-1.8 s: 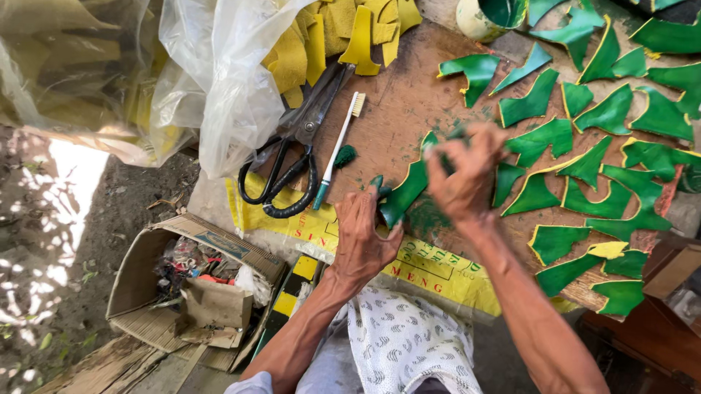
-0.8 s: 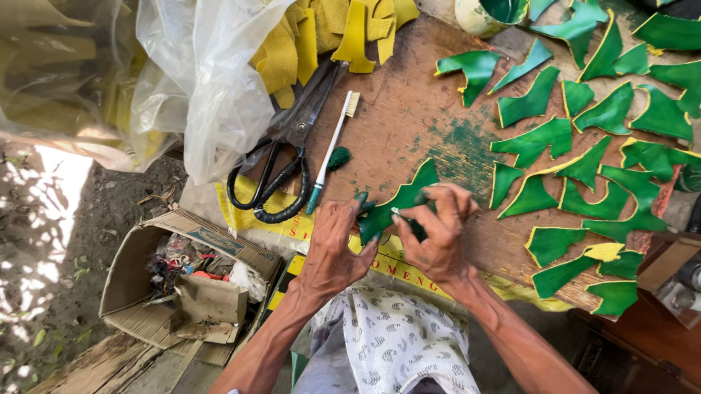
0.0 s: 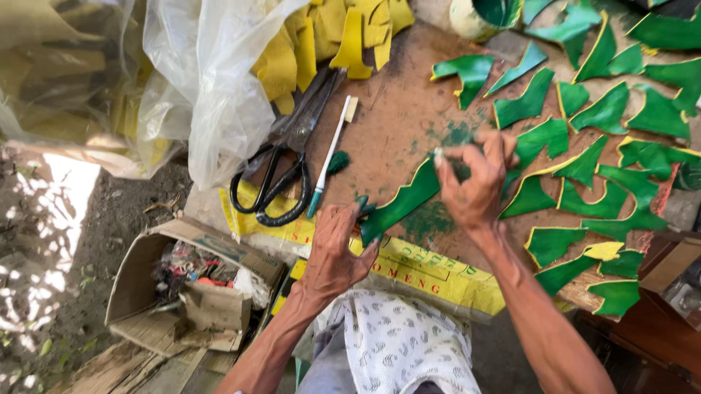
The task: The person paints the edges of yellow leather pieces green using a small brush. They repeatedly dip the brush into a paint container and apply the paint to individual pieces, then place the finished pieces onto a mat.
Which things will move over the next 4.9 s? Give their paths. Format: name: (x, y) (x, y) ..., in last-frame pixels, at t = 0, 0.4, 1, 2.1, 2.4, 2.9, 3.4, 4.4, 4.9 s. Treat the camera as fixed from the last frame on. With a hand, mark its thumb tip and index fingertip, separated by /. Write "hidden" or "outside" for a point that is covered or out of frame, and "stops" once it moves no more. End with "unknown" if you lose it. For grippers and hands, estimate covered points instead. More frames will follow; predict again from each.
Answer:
small paint-stained applicator: (439, 154) (414, 182) (393, 196) (460, 167) (442, 188) (432, 197) (426, 205) (418, 202) (417, 187)
long curved green leather piece: (402, 201) (398, 202) (394, 204) (412, 178) (426, 167) (428, 171) (430, 171) (422, 168) (419, 166)
left hand: (374, 241)/(363, 200) (374, 238)/(363, 199) (373, 239)/(363, 202) (395, 224)/(385, 184) (397, 228)/(398, 183) (388, 226)/(396, 187) (390, 227)/(399, 195) (386, 223)/(378, 179) (387, 224)/(374, 178)
right hand: (431, 163)/(443, 159) (422, 180)/(431, 179) (403, 194)/(413, 195) (463, 172)/(476, 169) (443, 193)/(456, 188) (432, 202)/(441, 198) (428, 212)/(432, 208) (420, 210)/(426, 205) (413, 190)/(422, 186)

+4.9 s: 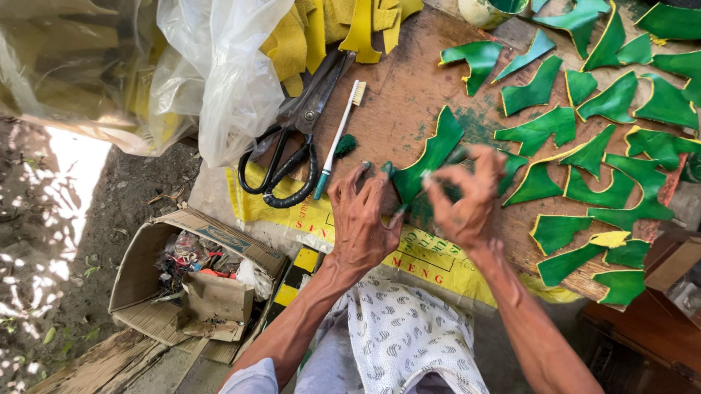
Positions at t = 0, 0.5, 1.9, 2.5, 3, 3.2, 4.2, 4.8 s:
small paint-stained applicator: (427, 176) (420, 180) (408, 166) (404, 168) (464, 134) (406, 198) (431, 144) (468, 199)
long curved green leather piece: (429, 154) (429, 155) (429, 152) (431, 153) (429, 161) (432, 158) (425, 170) (452, 156)
left hand: (397, 214)/(385, 166) (396, 216)/(386, 166) (398, 212)/(371, 158) (398, 213)/(371, 163) (400, 215)/(381, 161) (401, 217)/(386, 164) (399, 219)/(390, 165) (433, 214)/(417, 157)
right hand: (423, 180)/(432, 175) (420, 188)/(427, 181) (406, 174)/(416, 169) (403, 173)/(414, 173) (449, 141)/(463, 141) (413, 203)/(421, 197) (443, 137)/(451, 132) (464, 204)/(477, 201)

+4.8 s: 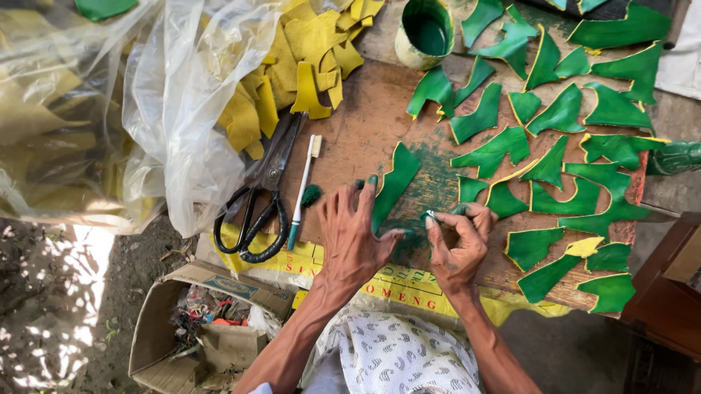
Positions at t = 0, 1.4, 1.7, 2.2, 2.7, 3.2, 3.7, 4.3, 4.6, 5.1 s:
small paint-stained applicator: (429, 216) (463, 120) (498, 112) (499, 126) (490, 132) (494, 146) (445, 171) (413, 183) (372, 216) (378, 209)
long curved green leather piece: (394, 184) outside outside outside outside outside hidden hidden hidden hidden
triangular green leather piece: hidden outside outside outside outside (428, 82) (398, 157) (387, 191) stops
left hand: (398, 236)/(371, 186) outside outside unknown
right hand: (426, 221)/(438, 217) (467, 127)/(474, 119) (499, 119)/(506, 112) (499, 131)/(509, 123) (488, 136)/(497, 128) (493, 156)/(502, 149) (445, 179)/(453, 174) (413, 190)/(421, 183) (375, 219)/(380, 211) (374, 218)/(378, 213)

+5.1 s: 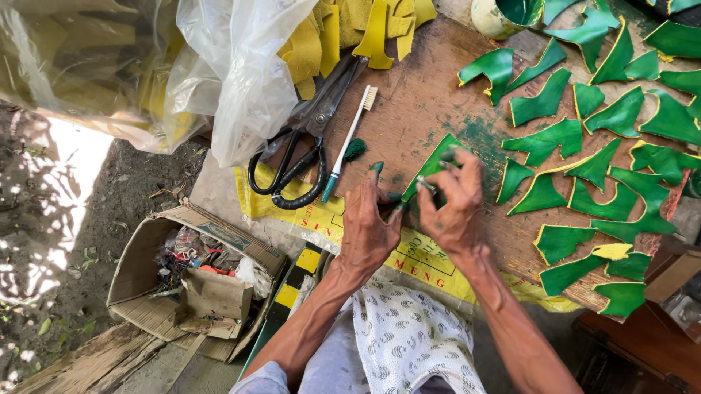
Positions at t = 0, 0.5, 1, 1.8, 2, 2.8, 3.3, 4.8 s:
small paint-stained applicator: (422, 181) (407, 194) (407, 193) (406, 192) (458, 153) (423, 173) (454, 138) (420, 189)
left hand: (397, 210)/(376, 167) (391, 211)/(374, 161) (391, 210)/(375, 163) (393, 212)/(379, 182) (389, 214)/(373, 184) (390, 215)/(374, 184) (391, 217)/(377, 187) (393, 218)/(379, 190)
right hand: (415, 189)/(422, 184) (411, 200)/(416, 189) (413, 195)/(419, 188) (411, 195)/(420, 189) (447, 161)/(460, 162) (424, 175)/(435, 173) (435, 156)/(447, 157) (421, 186)/(431, 185)

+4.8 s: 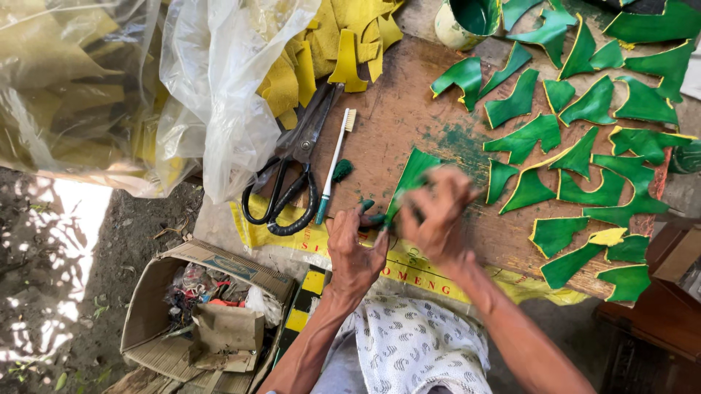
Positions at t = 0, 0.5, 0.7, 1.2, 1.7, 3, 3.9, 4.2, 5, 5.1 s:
small paint-stained applicator: (404, 197) (445, 166) (441, 176) (396, 201) (428, 134) (505, 132) (486, 137) (473, 145) (478, 188) (488, 172)
triangular green leather piece: (412, 178) (412, 179) (411, 179) (409, 174) (408, 177) hidden outside outside outside hidden
small oblong green leather piece: hidden hidden hidden hidden hidden outside outside outside (303, 21) (401, 129)
left hand: (383, 229)/(365, 204) (385, 232)/(367, 205) (384, 233)/(367, 204) (385, 229)/(366, 200) (384, 231)/(366, 203) outside outside outside (297, 56)/(293, 33) (377, 136)/(377, 105)
right hand: (405, 194)/(414, 192) (448, 168)/(459, 165) (435, 183)/(445, 177) (405, 192)/(417, 192) (417, 155)/(429, 154) (502, 136)/(516, 130) (486, 141)/(500, 134) (474, 150)/(484, 142) (479, 193)/(486, 184) (490, 183)/(493, 174)

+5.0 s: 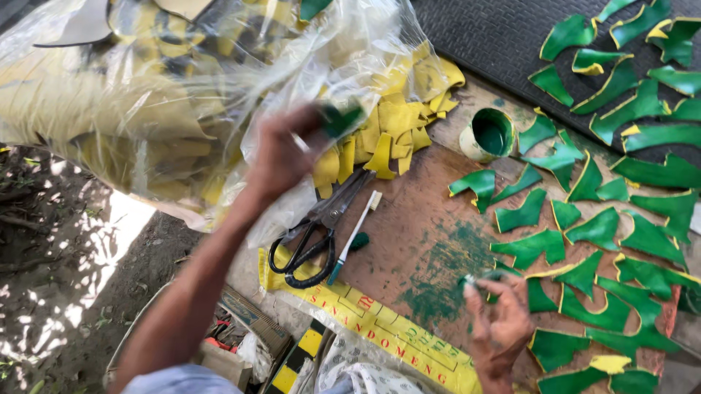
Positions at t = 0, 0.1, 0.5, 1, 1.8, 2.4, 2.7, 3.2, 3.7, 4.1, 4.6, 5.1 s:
small paint-stained applicator: (469, 281) (480, 268) (441, 256) (444, 255) (444, 260) (446, 256) (447, 264) (443, 264) (427, 270) (448, 255) (420, 268) (421, 264)
small oblong green leather piece: (342, 118) (407, 214) (426, 256) (432, 255) (427, 260) (430, 258) (429, 261) (423, 263) (425, 259) (424, 261) (426, 255) (427, 255)
left hand: (331, 142)/(332, 126) (384, 216)/(389, 191) (412, 267)/(416, 252) (407, 301)/(429, 269) (410, 271)/(415, 265) (414, 271)/(414, 260) (415, 270)/(417, 261) (410, 286)/(414, 269) (410, 282)/(414, 263) (411, 285)/(414, 262) (414, 286)/(410, 249) (417, 284)/(412, 249)
right hand: (468, 287)/(476, 280) (480, 279)/(485, 272) (444, 264)/(446, 258) (449, 261)/(449, 256) (448, 265)/(449, 262) (450, 264)/(451, 262) (451, 269)/(452, 266) (445, 269)/(447, 266) (428, 277)/(433, 270) (447, 260)/(456, 258) (424, 273)/(429, 265) (426, 269)/(432, 263)

